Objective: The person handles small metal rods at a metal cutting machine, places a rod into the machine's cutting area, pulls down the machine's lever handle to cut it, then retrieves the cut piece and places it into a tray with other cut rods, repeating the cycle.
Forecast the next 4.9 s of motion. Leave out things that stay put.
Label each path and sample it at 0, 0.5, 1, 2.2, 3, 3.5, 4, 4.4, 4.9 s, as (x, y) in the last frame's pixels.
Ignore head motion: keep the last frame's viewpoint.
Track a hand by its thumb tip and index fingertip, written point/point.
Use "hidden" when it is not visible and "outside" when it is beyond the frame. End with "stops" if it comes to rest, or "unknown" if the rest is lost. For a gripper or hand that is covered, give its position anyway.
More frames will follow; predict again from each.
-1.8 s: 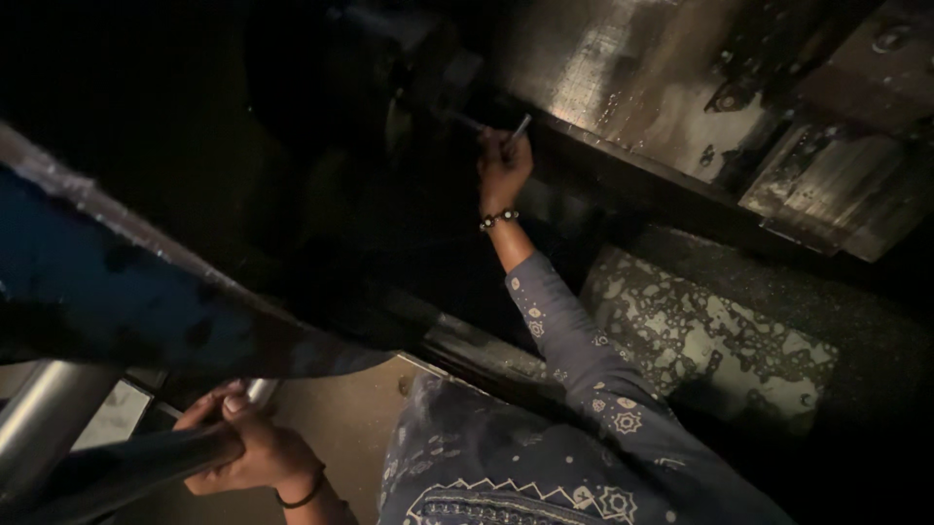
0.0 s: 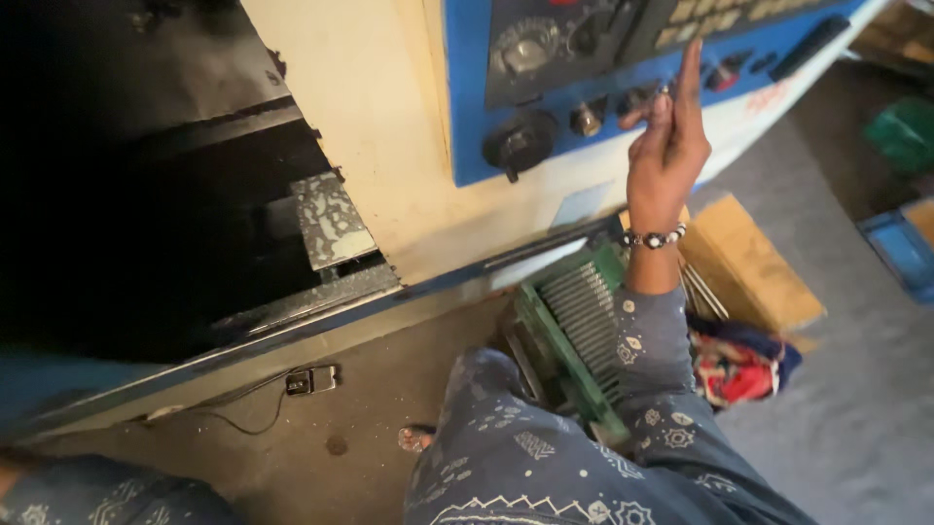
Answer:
machined steel rod: (664, 92) (551, 242) (446, 356) outside (628, 473) (642, 439) (588, 449) (566, 456) (590, 460)
slotted metal snap gauge: hidden hidden hidden hidden hidden hidden (572, 450) (555, 461) (579, 463)
rusty blue sliding door with reddish windows: hidden (124, 282) (137, 245) (402, 412) stops
right hand: (661, 91)/(696, 47) (536, 243)/(533, 228) (445, 363)/(445, 355) (640, 498)/(634, 510) (625, 461)/(621, 475) (637, 432)/(633, 429) (588, 447)/(589, 462) (570, 460)/(574, 466) (587, 466)/(581, 470)

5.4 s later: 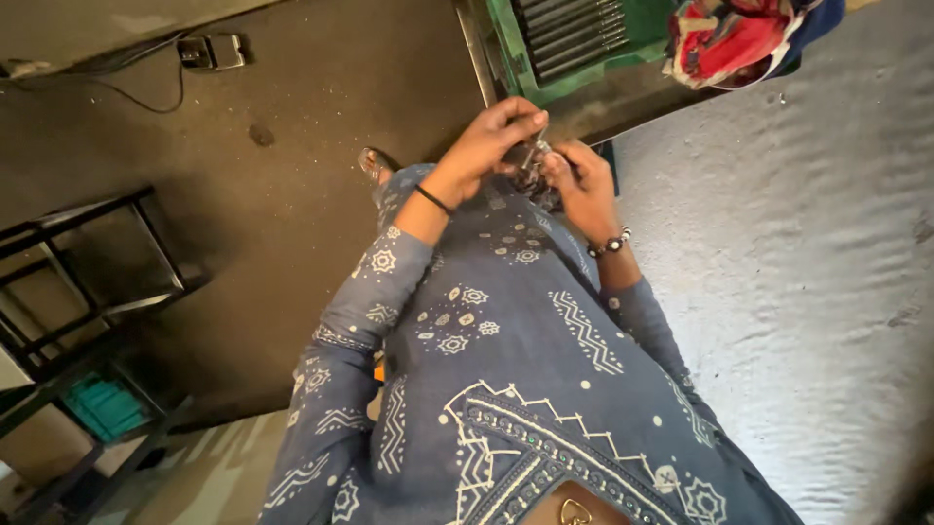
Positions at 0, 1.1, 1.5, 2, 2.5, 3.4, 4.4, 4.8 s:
machined steel rod: (543, 150) (562, 182) (552, 175) (556, 174) (579, 218) (578, 240) (570, 214) (560, 192)
slotted metal snap gauge: (527, 150) (542, 173) (527, 163) (534, 181) (547, 228) (542, 251) (535, 228) (517, 209)
left hand: (540, 117)/(537, 124) (561, 155)/(558, 159) (540, 130)/(547, 137) (545, 230)/(580, 144) (557, 277)/(597, 192) (555, 303)/(595, 211) (559, 290)/(588, 188) (542, 286)/(588, 164)
right hand: (547, 157)/(543, 157) (545, 175)/(538, 163) (551, 177)/(546, 174) (560, 178)/(545, 164) (575, 205)/(559, 197) (569, 219)/(556, 199) (567, 212)/(555, 197) (567, 196)/(543, 186)

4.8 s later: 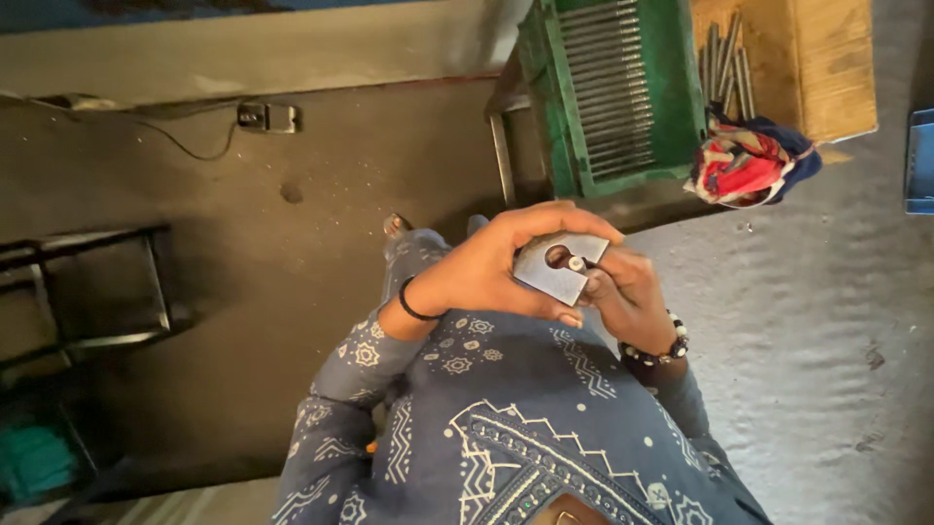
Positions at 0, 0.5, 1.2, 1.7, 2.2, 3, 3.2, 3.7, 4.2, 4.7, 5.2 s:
machined steel rod: (578, 265) (516, 228) (468, 175) (469, 182) (478, 183) (515, 186) (520, 189) (627, 208) (535, 178) (537, 209) (497, 207)
slotted metal snap gauge: (559, 265) (487, 225) (442, 168) (433, 177) (451, 183) (489, 188) (495, 193) (455, 123) (487, 175) (493, 214) (448, 210)
left hand: (573, 328)/(617, 238) (494, 289)/(534, 208) (458, 228)/(482, 141) (447, 240)/(484, 161) (463, 241)/(496, 166) (503, 250)/(540, 170) (509, 254)/(544, 176) (499, 195)/(513, 98) (522, 248)/(541, 135) (530, 277)/(543, 170) (480, 271)/(495, 171)
right hand: (585, 268)/(563, 260) (523, 256)/(516, 236) (475, 190)/(473, 170) (474, 192)/(459, 182) (489, 194)/(475, 192) (523, 196)/(510, 207) (528, 198)/(509, 192) (635, 213)/(587, 206) (540, 196)/(546, 170) (530, 210)/(519, 190) (498, 215)/(487, 191)

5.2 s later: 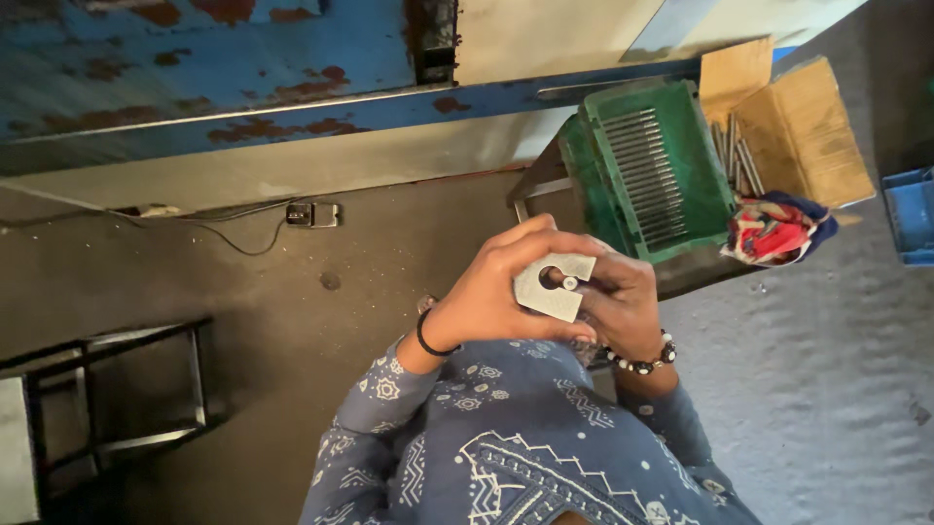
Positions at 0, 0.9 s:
machined steel rod: (571, 283) (631, 224)
slotted metal snap gauge: (553, 286) (550, 214)
left hand: (584, 339)/(596, 251) (528, 194)/(568, 192)
right hand: (571, 290)/(559, 269) (613, 234)/(621, 223)

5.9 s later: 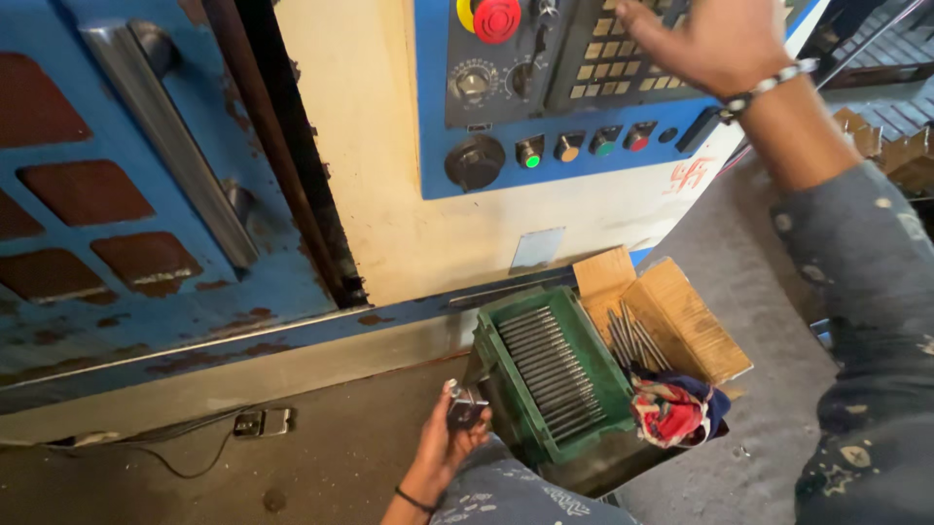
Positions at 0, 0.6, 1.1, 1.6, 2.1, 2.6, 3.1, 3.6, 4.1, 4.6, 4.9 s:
machined steel rod: (454, 388) (492, 397) (546, 391) (549, 435) (551, 476) (648, 429) (576, 458) hidden hidden hidden hidden
slotted metal snap gauge: (467, 410) (491, 429) (495, 412) (512, 429) (520, 461) hidden hidden hidden hidden hidden hidden
left hand: (446, 387)/(471, 402) (479, 397)/(511, 411) (529, 436)/(496, 375) (554, 473)/(517, 385) (564, 504)/(535, 414) (497, 467)/(490, 474) outside/(562, 524) outside outside outside outside
right hand: (629, 35)/(642, 12) (493, 408)/(479, 392) (555, 392)/(544, 395) (549, 431)/(537, 428) (541, 465)/(532, 467) (669, 405)/(644, 403) (608, 397)/(588, 426) (540, 394)/(550, 379) outside outside outside

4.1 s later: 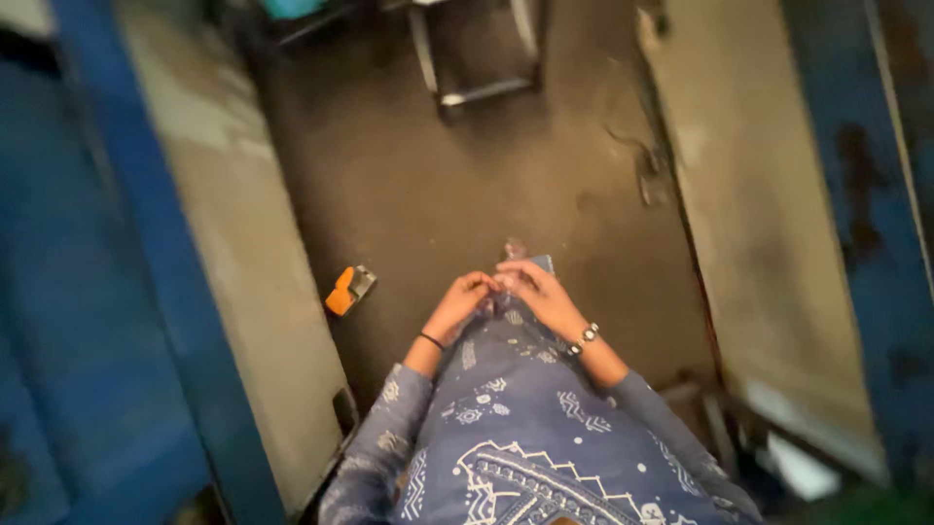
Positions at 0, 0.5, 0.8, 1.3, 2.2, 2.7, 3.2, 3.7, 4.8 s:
blue sliding door with dark windows: (73, 321) (73, 321) (73, 321) (73, 321) (73, 321) (73, 321) (73, 321) outside outside
left hand: (492, 286)/(500, 287) (362, 122)/(368, 118) (290, 94)/(296, 90) outside outside/(171, 4) (162, 52)/(162, 57) outside outside outside
right hand: (510, 279)/(502, 269) (402, 91)/(398, 95) (324, 3)/(324, 17) outside outside outside outside outside outside

